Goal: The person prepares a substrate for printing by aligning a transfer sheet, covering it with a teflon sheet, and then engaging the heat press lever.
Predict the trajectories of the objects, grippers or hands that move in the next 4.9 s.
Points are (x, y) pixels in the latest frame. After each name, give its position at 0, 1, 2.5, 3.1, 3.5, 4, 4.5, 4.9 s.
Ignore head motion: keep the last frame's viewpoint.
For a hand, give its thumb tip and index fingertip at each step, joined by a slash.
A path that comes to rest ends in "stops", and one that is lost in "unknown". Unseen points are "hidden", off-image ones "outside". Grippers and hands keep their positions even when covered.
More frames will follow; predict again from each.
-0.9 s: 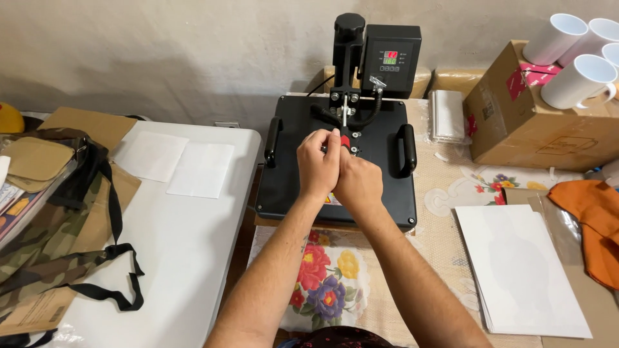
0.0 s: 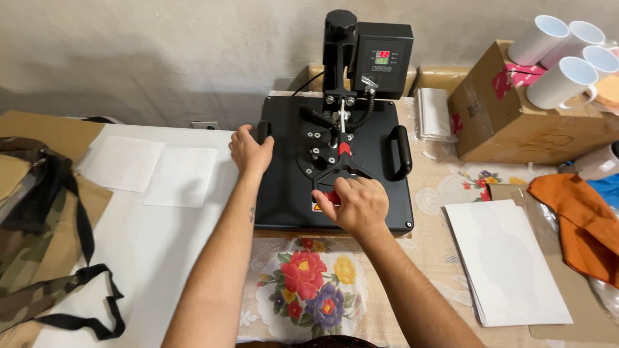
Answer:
heat press lever with red grip: (344, 181) (343, 181) (350, 167) (351, 122) (339, 36) (341, 4) (337, 6) (334, 7)
left hand: (268, 138)/(249, 129) (272, 144)/(258, 125) (271, 142)/(257, 123) (271, 139)/(256, 121) (270, 137)/(255, 118) stops
right hand: (319, 190)/(342, 201) (306, 202)/(344, 205) (316, 203)/(316, 198) (313, 152)/(342, 128) (312, 47)/(347, 36) outside unknown

